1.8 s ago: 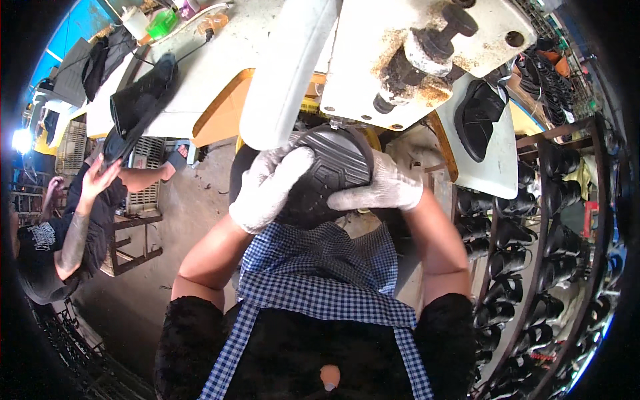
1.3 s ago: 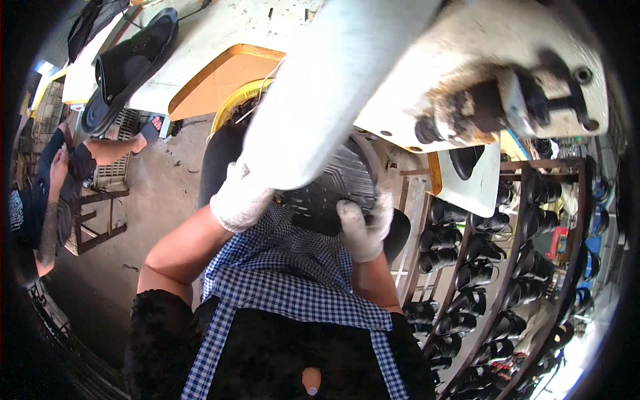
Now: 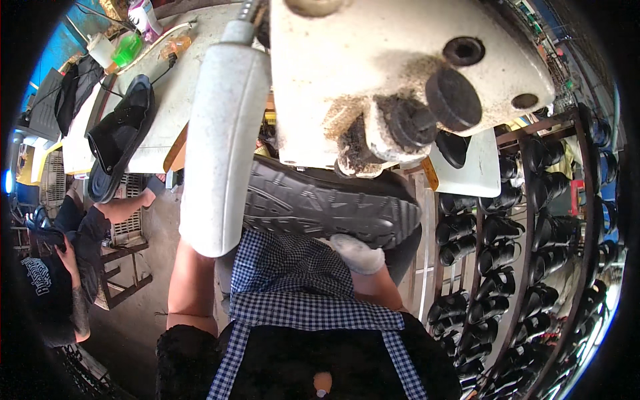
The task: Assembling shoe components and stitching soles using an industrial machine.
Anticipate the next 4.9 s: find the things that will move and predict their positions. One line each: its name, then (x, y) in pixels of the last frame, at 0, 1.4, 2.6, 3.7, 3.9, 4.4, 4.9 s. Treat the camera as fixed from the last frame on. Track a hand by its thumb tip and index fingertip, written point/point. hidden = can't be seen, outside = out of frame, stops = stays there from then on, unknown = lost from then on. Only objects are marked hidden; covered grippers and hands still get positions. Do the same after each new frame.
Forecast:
black slide sandal: (320, 205) (347, 196) (492, 141) (439, 301) (448, 292) (440, 295) hidden
black slide sandal: (452, 148) (452, 148) (481, 137) (449, 287) (455, 281) (447, 276) hidden
black slide sandal: (120, 135) (120, 135) (101, 168) (245, 235) (265, 214) (297, 226) (332, 230)
left hand: (202, 174)/(218, 157) (305, 205)/(306, 169) (98, 175)/(77, 173) (205, 261)/(195, 239) (213, 244)/(208, 235) (264, 250)/(263, 234) (260, 223)/(258, 189)
right hand: (335, 241)/(334, 203) (417, 217)/(420, 186) (456, 151)/(473, 141) (423, 296)/(432, 296) (440, 286)/(450, 285) (440, 283)/(444, 284) (388, 257)/(393, 228)

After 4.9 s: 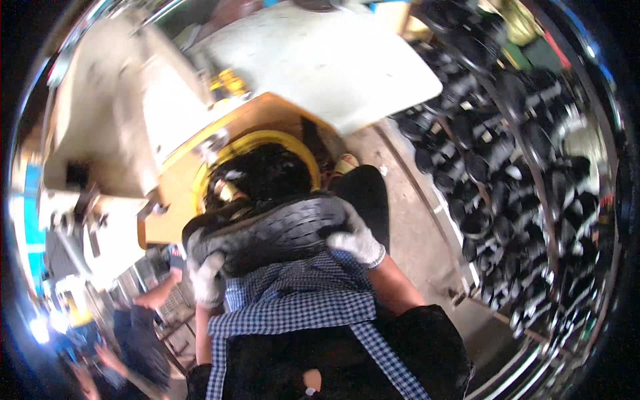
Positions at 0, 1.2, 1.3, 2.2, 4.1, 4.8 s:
black slide sandal: (272, 233) (263, 207) (253, 213) (186, 248) (241, 211) (248, 205)
left hand: (211, 259)/(202, 233) (212, 268)/(224, 216) (199, 262)/(215, 220) (157, 274)/(165, 240) (164, 248)/(165, 229) (185, 237)/(170, 224)
right hand: (334, 232)/(335, 198) (348, 207)/(334, 160) (337, 215)/(327, 164) (201, 257)/(187, 218) (274, 186)/(280, 126) (296, 189)/(267, 132)

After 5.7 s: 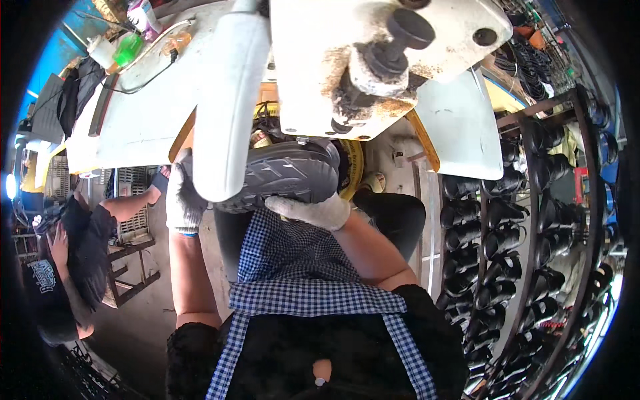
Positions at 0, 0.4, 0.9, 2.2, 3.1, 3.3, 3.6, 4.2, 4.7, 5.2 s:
black slide sandal: (270, 175) (311, 160) (347, 176) (453, 124) stops
black slide sandal: hidden hidden (71, 134) (182, 207) (372, 190) (378, 184) (361, 194) (288, 180) (302, 180) (286, 175)
left hand: (175, 163)/(189, 146) (308, 194)/(294, 144) (302, 184)/(310, 159) (124, 252)/(103, 214) (316, 235)/(343, 174) (315, 223)/(340, 166) (293, 173)/(320, 137) (187, 159)/(209, 147) (196, 158)/(221, 145) (186, 142)/(202, 126)
right hand: (271, 210)/(266, 169) (314, 198)/(304, 144) (413, 202)/(414, 172) (314, 221)/(318, 180) (427, 219)/(421, 181) (433, 213)/(434, 171) (423, 216)/(427, 170) (317, 215)/(309, 183) (337, 221)/(341, 169) (306, 219)/(305, 183)

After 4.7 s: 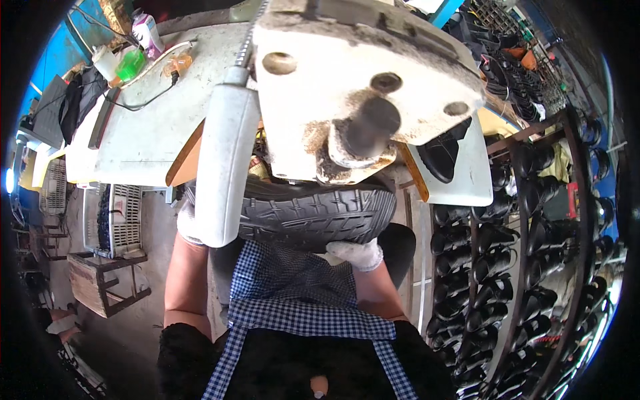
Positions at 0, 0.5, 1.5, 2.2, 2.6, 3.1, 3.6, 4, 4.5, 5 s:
black slide sandal: (295, 212) (280, 206) (276, 222) (323, 223) (273, 196) (337, 222) (291, 214) (274, 207) (302, 205) (317, 201)
left hand: (193, 183)/(218, 171) (184, 165)/(200, 150) (216, 219)/(228, 186) (265, 207)/(278, 188) (283, 210)/(284, 177) (259, 208)/(263, 185) (200, 194)/(218, 178) (204, 193)/(209, 173) (309, 221)/(297, 177) (327, 222)/(302, 174)
right hand: (328, 251)/(332, 201) (298, 248)/(298, 213) (308, 250)/(294, 197) (337, 233)/(345, 197) (325, 199)/(321, 162) (376, 221)/(358, 194) (300, 237)/(298, 211) (278, 229)/(278, 192) (347, 217)/(368, 174) (320, 241)/(317, 226)

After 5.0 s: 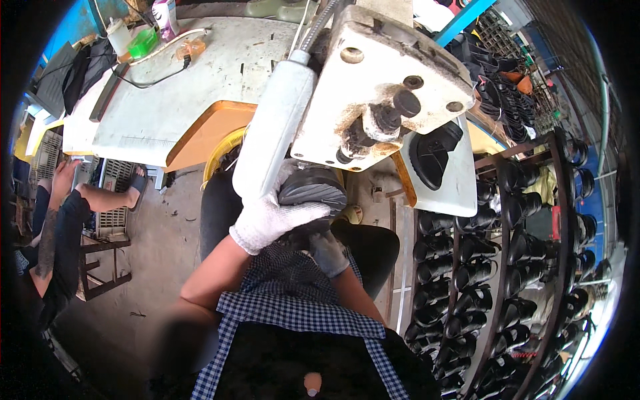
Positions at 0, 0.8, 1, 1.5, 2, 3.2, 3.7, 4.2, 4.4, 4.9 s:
black slide sandal: (434, 152) (434, 152) (434, 152) (434, 152) (436, 148) (380, 248) hidden hidden hidden hidden
black slide sandal: (310, 195) (351, 205) (341, 224) (433, 220) (460, 172) (386, 266) hidden hidden hidden hidden
left hand: (323, 212)/(301, 166) (284, 200)/(303, 180) (277, 212)/(302, 195) (297, 229)/(301, 209) (279, 238)/(283, 227) (280, 230)/(282, 219) (282, 226)/(281, 216) (285, 210)/(288, 200) (278, 194)/(279, 182) (289, 210)/(292, 204)
right hand: (306, 237)/(304, 223) (422, 216)/(436, 182) (421, 236)/(403, 214) (427, 265)/(426, 263) (424, 164)/(433, 174) (369, 266)/(370, 269) (384, 233)/(383, 235) (347, 263)/(347, 261) (357, 297)/(360, 297) (409, 337)/(419, 342)

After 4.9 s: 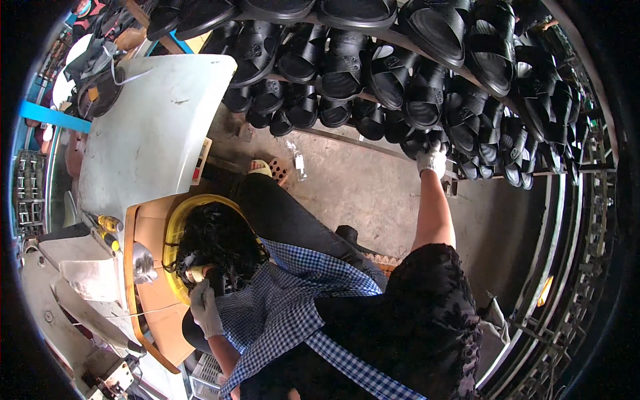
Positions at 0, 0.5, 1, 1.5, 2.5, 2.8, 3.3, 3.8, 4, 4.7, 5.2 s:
black slide sandal: (438, 142) (434, 145) (447, 148) (406, 166) (113, 190) stops
black slide sandal: (414, 144) (410, 148) (427, 148) (382, 183) (209, 295) (210, 316) (183, 279) (176, 310) (181, 314) (182, 343) (182, 351)
left hand: (208, 291)/(206, 284) (212, 292)/(211, 286) (225, 292)/(224, 286) (235, 291)/(234, 285) (183, 344)/(176, 309) (185, 342)/(184, 318) (196, 348)/(168, 308) (189, 363)/(162, 322) (193, 362)/(174, 334) (186, 379)/(175, 353) (169, 358)/(163, 341)
right hand: (423, 148)/(437, 138) (420, 146)/(430, 132) (438, 143)/(441, 143) (390, 181)/(395, 173) (231, 266)/(215, 249) (254, 319)/(213, 285) (216, 218)/(206, 208) (201, 283)/(180, 240) (197, 297)/(181, 258) (183, 358)/(160, 342) (175, 348)/(153, 328)

